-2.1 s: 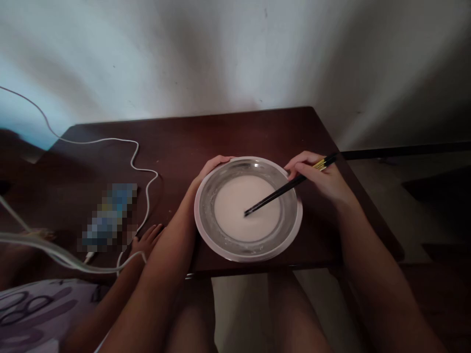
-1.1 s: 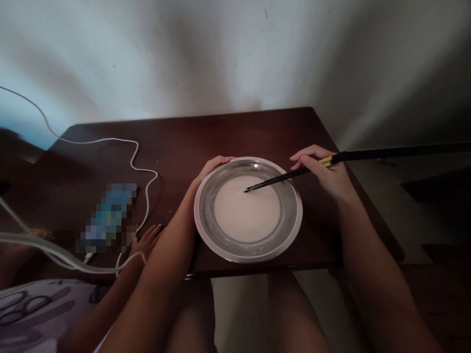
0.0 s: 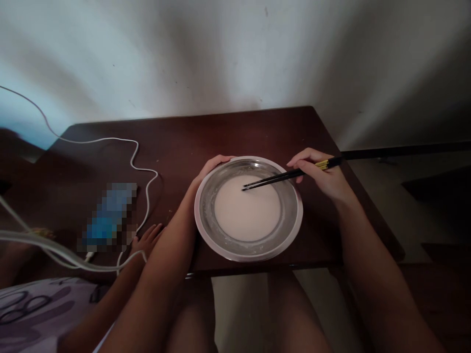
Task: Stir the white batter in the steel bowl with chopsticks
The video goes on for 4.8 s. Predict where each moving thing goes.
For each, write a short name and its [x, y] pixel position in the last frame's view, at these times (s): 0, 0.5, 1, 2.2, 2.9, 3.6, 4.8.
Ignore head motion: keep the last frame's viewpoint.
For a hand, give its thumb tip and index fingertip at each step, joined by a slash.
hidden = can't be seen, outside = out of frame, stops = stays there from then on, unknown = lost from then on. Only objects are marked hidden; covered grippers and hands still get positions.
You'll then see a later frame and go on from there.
black chopsticks with gold bands: [293, 174] [289, 175] [297, 172] [297, 172] [287, 178] [286, 183] [289, 182]
right hand: [291, 161]/[290, 168] [292, 160]/[293, 174] [298, 153]/[298, 170] [295, 155]/[296, 171] [288, 162]/[289, 176] stops

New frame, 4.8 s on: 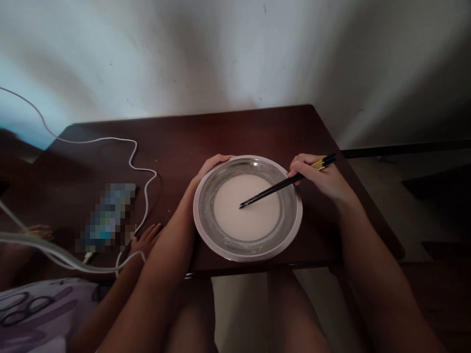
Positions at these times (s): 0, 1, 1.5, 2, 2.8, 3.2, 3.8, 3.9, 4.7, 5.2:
black chopsticks with gold bands: [288, 181] [284, 180] [288, 175] [294, 173] [282, 182] [285, 186] [289, 177] [295, 179] [295, 177] [288, 184]

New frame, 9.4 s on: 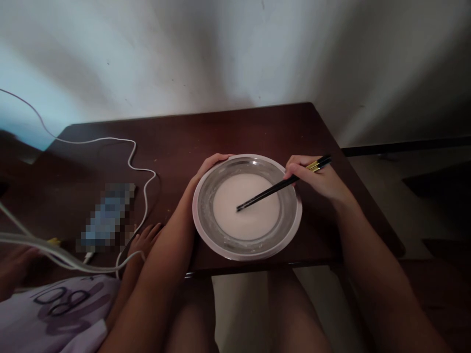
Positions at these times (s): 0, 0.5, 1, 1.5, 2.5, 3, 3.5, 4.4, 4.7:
black chopsticks with gold bands: [284, 183] [284, 184] [282, 182] [291, 172] [292, 173] [296, 174] [298, 175] [300, 175] [288, 175]
right hand: [284, 166]/[287, 181] [284, 165]/[287, 181] [283, 167]/[285, 180] [289, 154]/[290, 171] [292, 154]/[291, 171] [293, 154]/[294, 172] [293, 154]/[295, 173] [295, 156]/[296, 174] [287, 161]/[288, 174]

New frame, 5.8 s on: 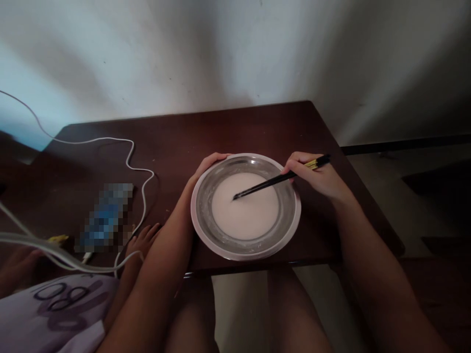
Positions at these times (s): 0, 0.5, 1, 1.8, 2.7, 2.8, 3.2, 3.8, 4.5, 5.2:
black chopsticks with gold bands: [283, 177] [291, 173] [291, 170] [298, 172] [293, 177] [283, 180] [284, 180] [295, 172] [283, 174] [285, 181]
right hand: [282, 162]/[285, 177] [287, 157]/[290, 171] [288, 155]/[291, 170] [293, 152]/[294, 171] [289, 157]/[292, 174] [283, 162]/[286, 177] [283, 161]/[287, 177] [289, 154]/[292, 171] [281, 161]/[283, 174] [284, 162]/[287, 178]

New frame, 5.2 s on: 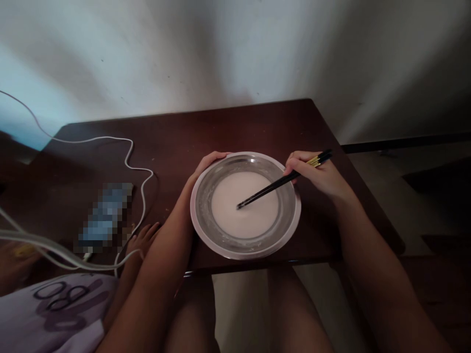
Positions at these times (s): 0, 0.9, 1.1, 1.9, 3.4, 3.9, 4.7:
black chopsticks with gold bands: [285, 179] [285, 171] [291, 175] [288, 177] [295, 167] [299, 171] [300, 168]
right hand: [283, 160]/[287, 176] [284, 156]/[287, 171] [285, 156]/[289, 173] [284, 157]/[289, 174] [291, 149]/[294, 166] stops

